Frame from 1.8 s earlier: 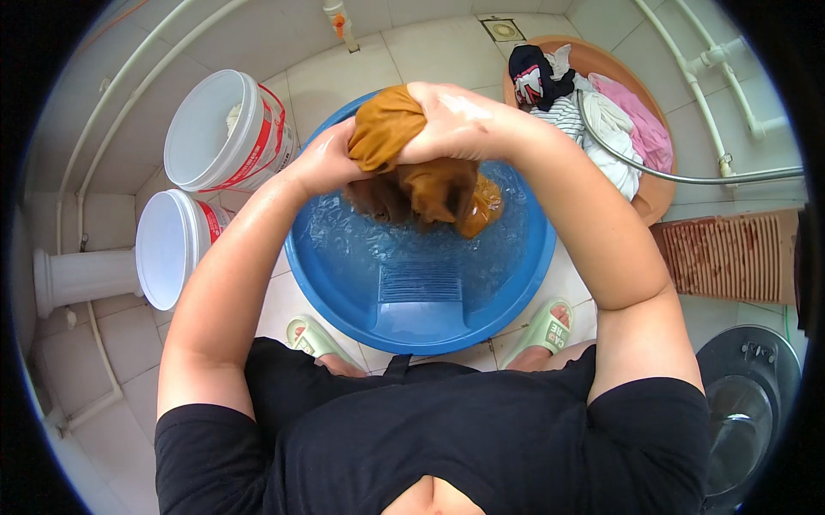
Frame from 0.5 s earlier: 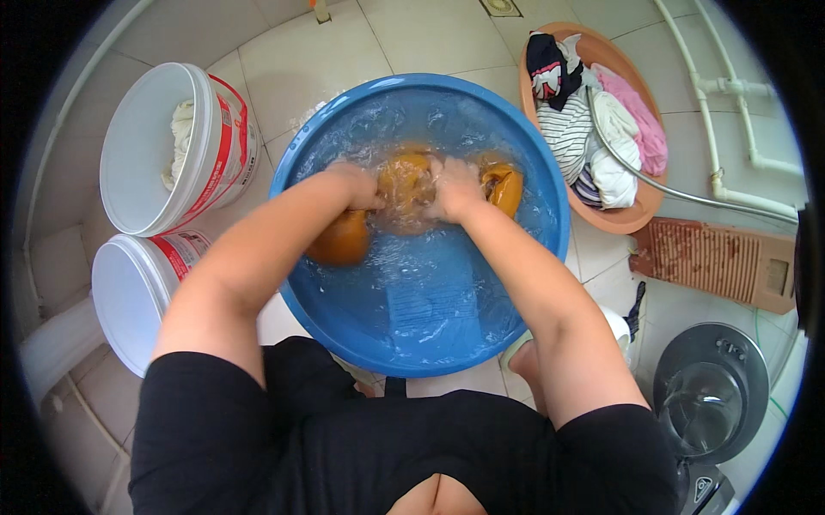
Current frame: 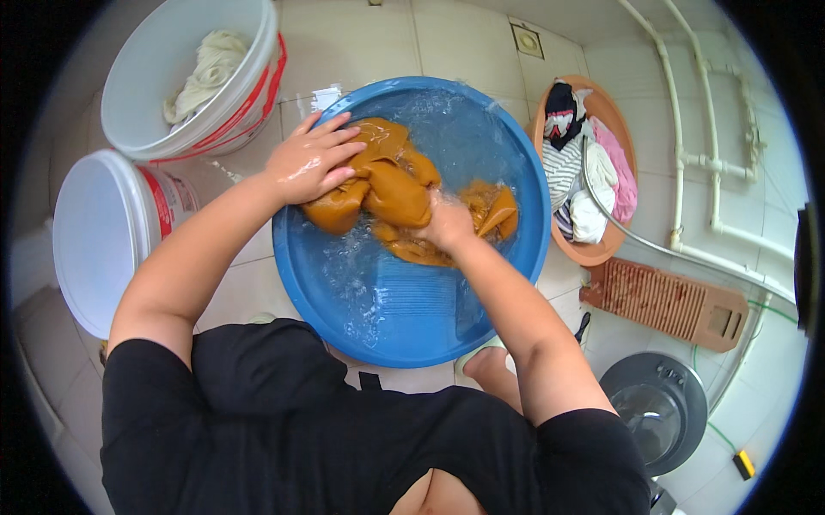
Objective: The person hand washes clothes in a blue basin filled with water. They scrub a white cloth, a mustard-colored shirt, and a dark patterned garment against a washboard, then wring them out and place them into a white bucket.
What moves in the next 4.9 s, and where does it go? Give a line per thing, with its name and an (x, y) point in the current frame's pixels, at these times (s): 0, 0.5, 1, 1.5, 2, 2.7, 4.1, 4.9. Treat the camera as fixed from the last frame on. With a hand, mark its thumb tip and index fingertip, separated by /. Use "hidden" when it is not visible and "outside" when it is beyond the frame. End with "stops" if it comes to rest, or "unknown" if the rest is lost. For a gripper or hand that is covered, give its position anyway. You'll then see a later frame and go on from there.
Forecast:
mustard-colored shirt: (400, 193) (497, 200) (546, 180) (430, 175) (432, 170) (442, 177) (452, 213) (385, 223)
left hand: (346, 171)/(360, 143) (350, 168)/(354, 143) (339, 171)/(341, 159) (347, 180)/(373, 144) (382, 175)/(396, 154) (386, 201)/(414, 160) (381, 156)/(449, 159) (361, 138)/(400, 145)
right hand: (411, 234)/(429, 193) (647, 219)/(638, 164) (709, 209)/(687, 146) (413, 219)/(416, 170) (406, 224)/(406, 184) (407, 222)/(423, 200) (515, 204)/(472, 172) (419, 211)/(378, 198)

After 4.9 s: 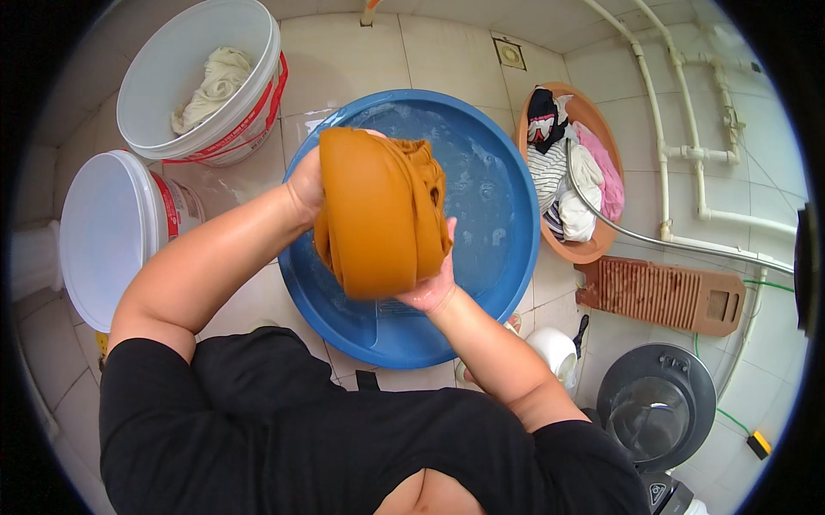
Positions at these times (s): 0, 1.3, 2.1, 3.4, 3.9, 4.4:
mustard-colored shirt: (380, 212) (377, 247) (185, 45) (199, 102) stops
navy and white garment with red trim: (547, 118) (547, 118) (547, 118) (564, 122) (444, 207) (407, 197)
blue wash basin: (410, 229) (410, 229) (410, 229) (410, 229) (410, 229) (389, 232)
left hand: (357, 139)/(392, 145) (384, 191)/(399, 199) (120, 68)/(140, 48) (485, 237)/(475, 230) (364, 191)/(348, 183) (270, 217)/(240, 208)
right hand: (412, 205)/(374, 195) (391, 276)/(414, 269) (461, 178)/(442, 173) (539, 128)/(539, 125) (473, 235)/(460, 199) (502, 206)/(500, 177)

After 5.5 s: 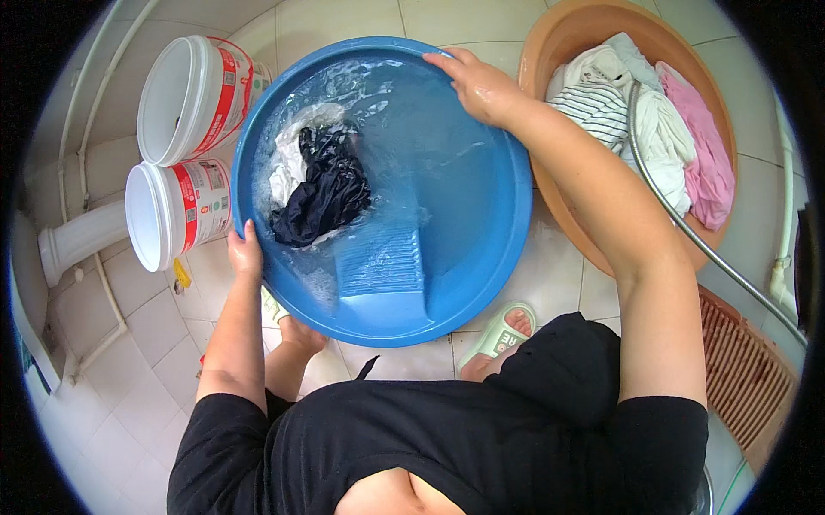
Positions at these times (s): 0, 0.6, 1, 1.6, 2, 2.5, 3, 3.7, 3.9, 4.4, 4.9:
navy and white garment with red trim: (318, 178) (318, 178) (340, 185) (347, 184) (327, 246) (337, 255) (359, 212) (347, 172) (362, 171) (334, 216) (350, 181)
left hand: (249, 221)/(245, 232) (293, 189)/(270, 174) (366, 225)/(365, 212) (336, 156)/(336, 147) (348, 207)/(361, 201) (357, 242)/(351, 212) (351, 167)/(344, 165) (355, 203)/(336, 161) (328, 174)/(322, 161) (343, 150)/(353, 150) (313, 148)/(302, 139)
right hand: (459, 82)/(427, 57) (421, 113)/(393, 94) (345, 168)/(340, 150) (365, 143)/(374, 126) (349, 230)/(367, 239) (363, 263)/(362, 240) (368, 177)/(381, 164) (407, 184)/(412, 138) (417, 163)/(438, 124) (350, 248)/(331, 244) (416, 139)/(420, 108)

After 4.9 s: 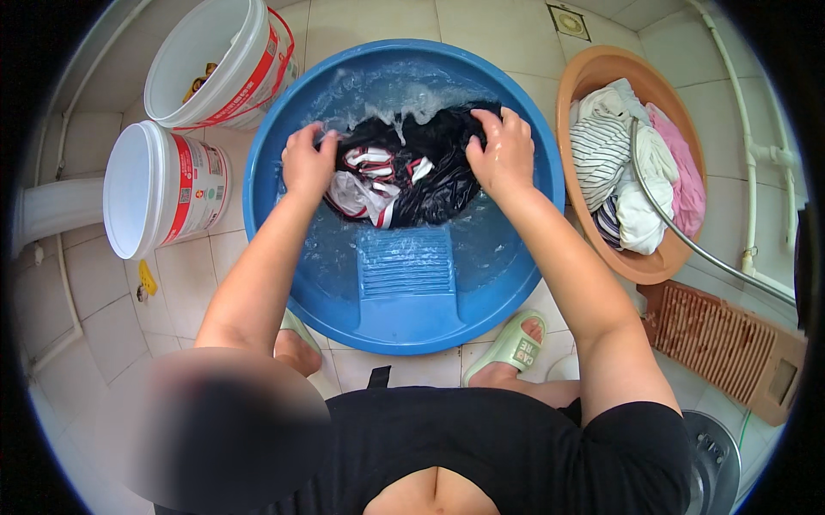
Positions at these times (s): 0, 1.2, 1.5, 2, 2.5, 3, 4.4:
navy and white garment with red trim: (406, 170) (397, 166) (406, 178) (402, 191) (401, 197) (385, 188) (425, 151)
left hand: (344, 141)/(329, 131) (371, 143)/(400, 144) (371, 138)/(383, 148) (392, 201)/(354, 196) (369, 182)/(376, 150) (357, 129)/(398, 140) (409, 202)/(407, 148)
right hand: (464, 144)/(471, 116) (354, 233)/(344, 214) (431, 156)/(436, 140) (466, 165)/(463, 134) (454, 179)/(468, 167) (351, 238)/(320, 217) (472, 100)/(469, 112)

